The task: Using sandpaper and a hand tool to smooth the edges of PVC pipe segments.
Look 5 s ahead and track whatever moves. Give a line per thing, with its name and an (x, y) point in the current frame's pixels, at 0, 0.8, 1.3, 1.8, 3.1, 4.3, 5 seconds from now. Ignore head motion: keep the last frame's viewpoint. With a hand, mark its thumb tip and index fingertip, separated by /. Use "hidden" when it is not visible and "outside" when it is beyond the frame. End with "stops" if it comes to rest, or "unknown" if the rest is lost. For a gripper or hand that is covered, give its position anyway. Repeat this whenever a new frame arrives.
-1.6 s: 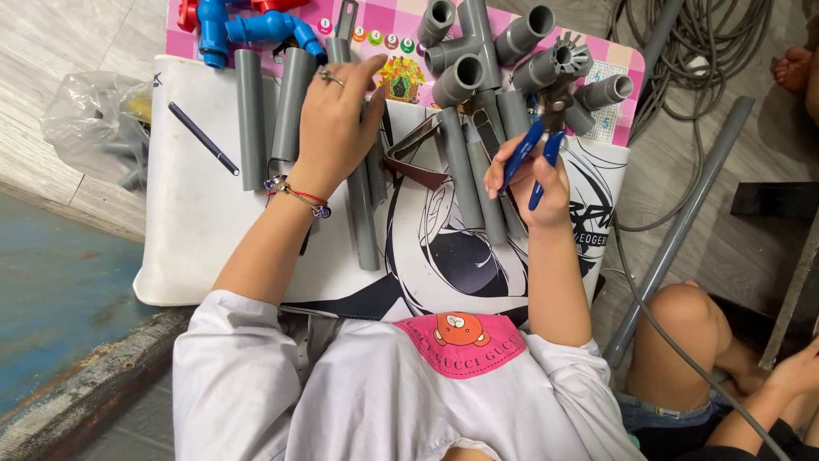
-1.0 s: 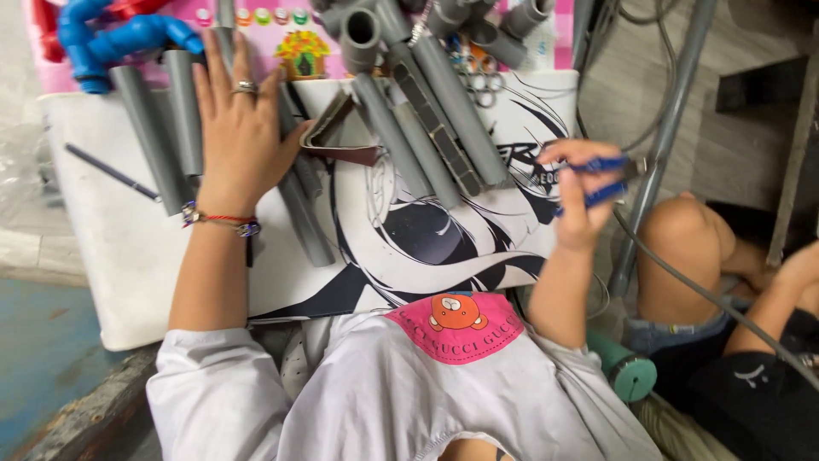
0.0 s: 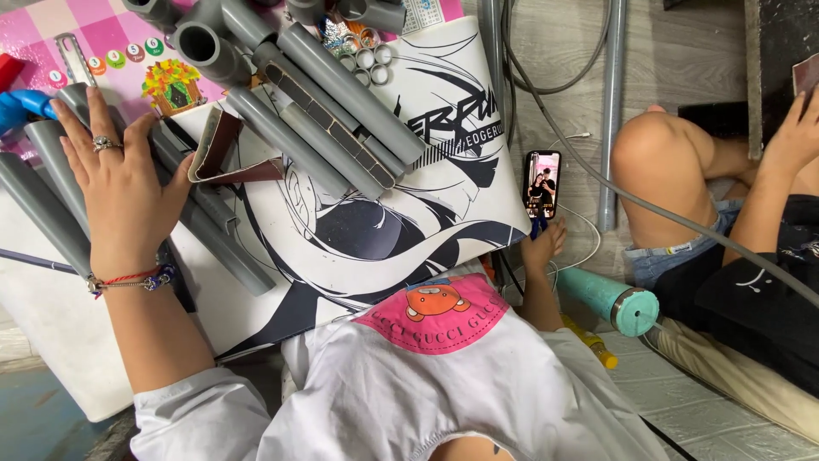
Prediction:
blue-handled cutters: (539, 225) (528, 233) hidden hidden (582, 135) (174, 165) (197, 152)
short gray PVC pipe: (197, 183) (197, 183) (185, 187) (151, 180) (216, 248) (198, 202) (182, 208)
left hand: (187, 160)/(149, 120) (188, 151)/(143, 143) (178, 150)/(146, 134) (128, 143)/(104, 154) (192, 205)/(193, 225) (137, 170)/(107, 161) (189, 218)/(191, 199)
right hand: (525, 230)/(549, 223) (515, 233)/(528, 225) (504, 225)/(520, 212) (511, 208)/(514, 206) (601, 136)/(555, 124) (244, 227)/(234, 194) (276, 191)/(247, 180)

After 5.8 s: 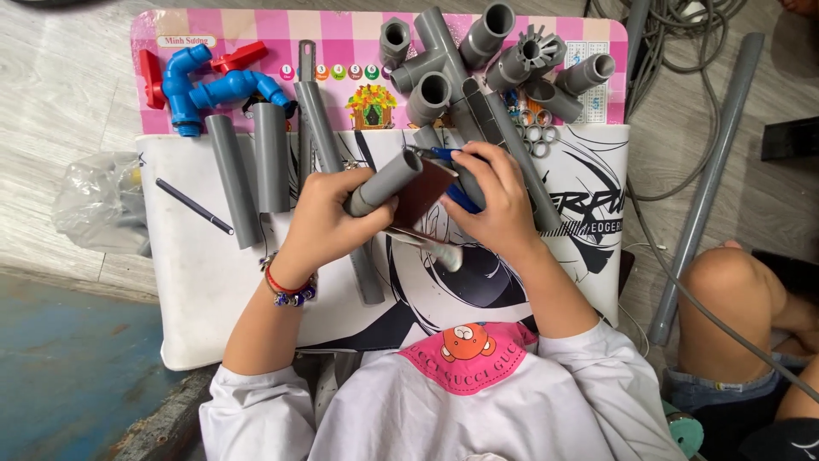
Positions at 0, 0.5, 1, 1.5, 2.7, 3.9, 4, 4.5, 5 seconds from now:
blue-handled cutters: (453, 174) (405, 189) stops
short gray PVC pipe: (383, 183) (406, 194) (393, 174) (386, 183) (411, 198) (438, 215) (433, 207) (430, 212) (330, 157)
folded reddish-brown sandpaper: (422, 207) (483, 191) (491, 169) (510, 190) (522, 178) (469, 185) (469, 189) (468, 187) (440, 206)
left hand: (390, 202)/(376, 211) (435, 210)/(432, 201) (386, 177)/(422, 167) (397, 195)/(402, 169) (409, 197)/(421, 143) (448, 228)/(448, 196) (441, 221)/(437, 187) (440, 225)/(435, 194) (336, 170)/(300, 123)
right hand: (441, 192)/(452, 152) (470, 198)/(474, 176) (499, 183)/(484, 165) (536, 209)/(480, 194) (546, 187)/(513, 159) (480, 175)/(475, 208) (478, 177)/(476, 213) (483, 182)/(482, 219) (449, 216)/(433, 214)

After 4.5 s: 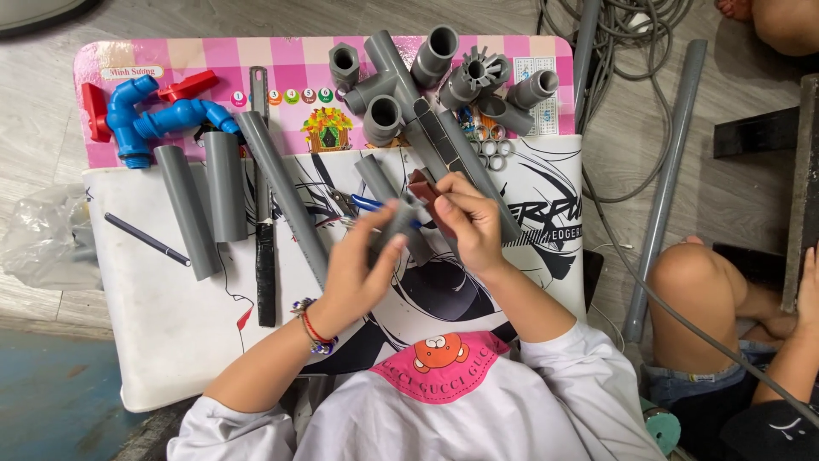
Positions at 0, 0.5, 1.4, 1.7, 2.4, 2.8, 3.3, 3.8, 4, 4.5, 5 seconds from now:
short gray PVC pipe: (392, 229) (286, 183) (391, 252) (394, 238) (360, 214) (365, 239) (361, 257) stops
folded reddish-brown sandpaper: (431, 201) (408, 221) (432, 205) (426, 206) (417, 217) (429, 200) (418, 221) (415, 225) stops
left hand: (402, 241)/(395, 211) (293, 195)/(253, 152) (395, 243)/(394, 184) (400, 243)/(402, 204) (372, 217)/(367, 190) (374, 226)/(375, 189) (359, 208)/(386, 219) (346, 201)/(381, 223) (344, 201)/(382, 227) (342, 205)/(374, 235) (347, 207)/(372, 238)
right hand: (439, 197)/(443, 232) (408, 232)/(395, 231) (447, 193)/(421, 199) (438, 186)/(436, 233) (426, 204)/(430, 239) (440, 213)/(422, 193) (418, 238)/(399, 209) (413, 246)/(396, 216) stops

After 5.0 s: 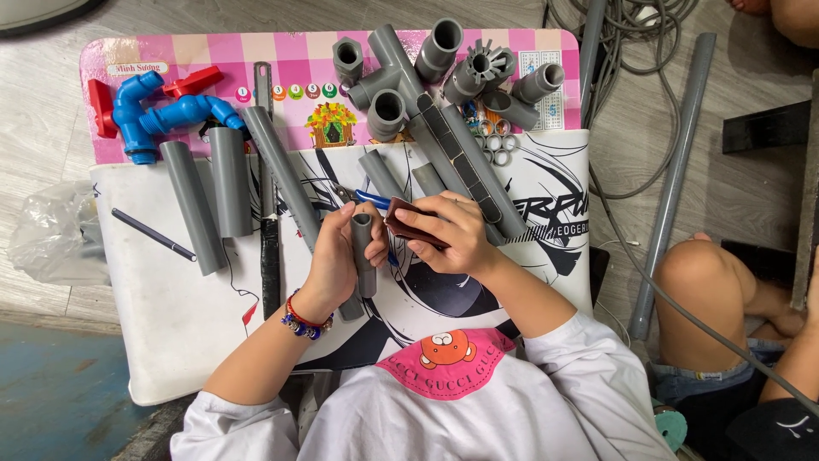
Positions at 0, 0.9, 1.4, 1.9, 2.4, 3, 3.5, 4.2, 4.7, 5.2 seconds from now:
left hand: (348, 202)/(373, 234) (352, 202)/(379, 241) (366, 213)/(373, 245) (366, 208)/(368, 248) (329, 194)/(357, 248) (321, 195)/(359, 250) (349, 209)/(364, 245) (337, 215)/(367, 245) (342, 219)/(368, 245) (356, 219)/(373, 243)

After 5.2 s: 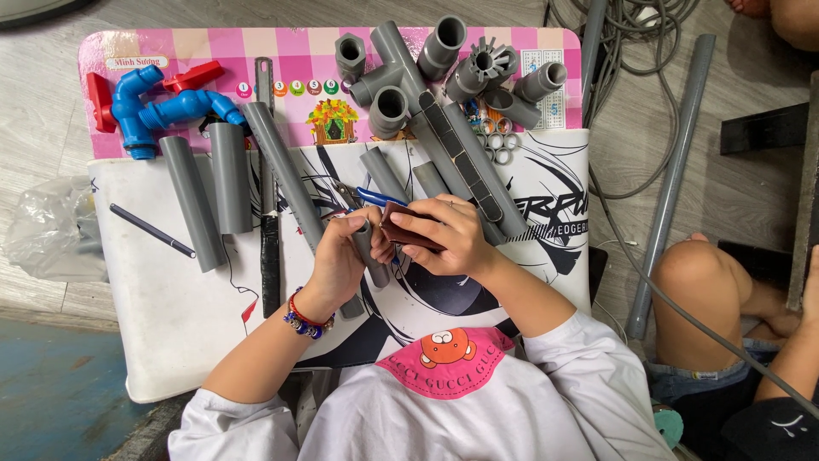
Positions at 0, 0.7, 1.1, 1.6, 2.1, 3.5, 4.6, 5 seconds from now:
folded reddish-brown sandpaper: (411, 225) (406, 224) (431, 200) (441, 186) (432, 234) (403, 250) (413, 242) (414, 249)
left hand: (358, 217)/(374, 242) (352, 204)/(377, 237) (334, 204)/(363, 227) (349, 209)/(380, 215) (397, 255)/(381, 228) (395, 250)/(382, 234) (393, 260)/(386, 245) (394, 260)/(387, 245)
right hand: (404, 248)/(389, 217) (402, 240)/(388, 208) (407, 218)/(452, 164) (414, 194)/(443, 157) (422, 252)/(424, 228) (395, 252)/(402, 228) (411, 240)/(418, 230) (406, 241)/(420, 239)

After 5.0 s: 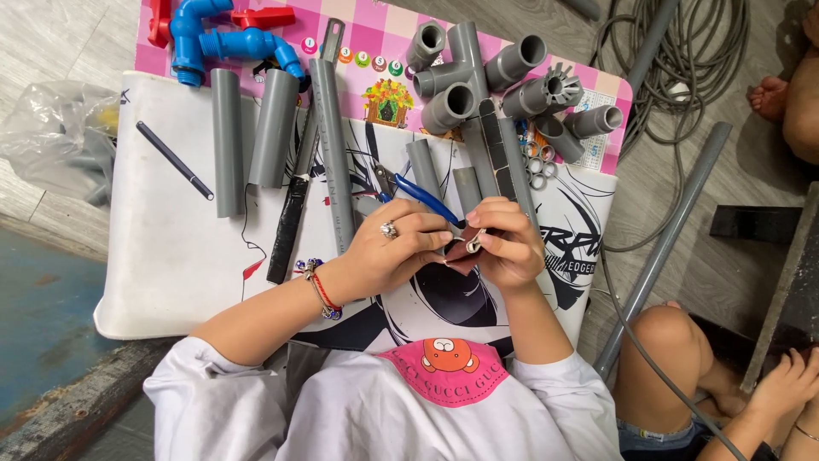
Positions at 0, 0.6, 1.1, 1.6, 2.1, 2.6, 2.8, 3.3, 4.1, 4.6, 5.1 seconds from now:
short gray PVC pipe: (438, 247) (416, 239) (404, 253) (402, 253) (401, 252) (400, 253) (400, 252) (400, 252) (419, 236) (430, 228) (436, 232)
folded reddish-brown sandpaper: (466, 246) (509, 184) (510, 177) (514, 176) (514, 178) (512, 178) (511, 178) (509, 179) (511, 182) (465, 229) (461, 239)
left hand: (452, 251)/(452, 235) (417, 211)/(441, 205) (421, 202)/(417, 239) (416, 211)/(413, 241) (412, 205)/(411, 235) (407, 202)/(406, 234) (410, 199)/(406, 234) (431, 211)/(409, 242) (424, 226)/(429, 213) (442, 241)/(438, 212) (449, 241)/(447, 220)
right hand: (461, 236)/(474, 238) (493, 207)/(522, 163) (498, 202)/(523, 162) (499, 200)/(526, 161) (501, 202)/(526, 161) (497, 202)/(527, 160) (496, 205)/(525, 163) (492, 205)/(522, 162) (510, 202)/(523, 161) (469, 239)/(472, 221) (455, 245)/(468, 234)

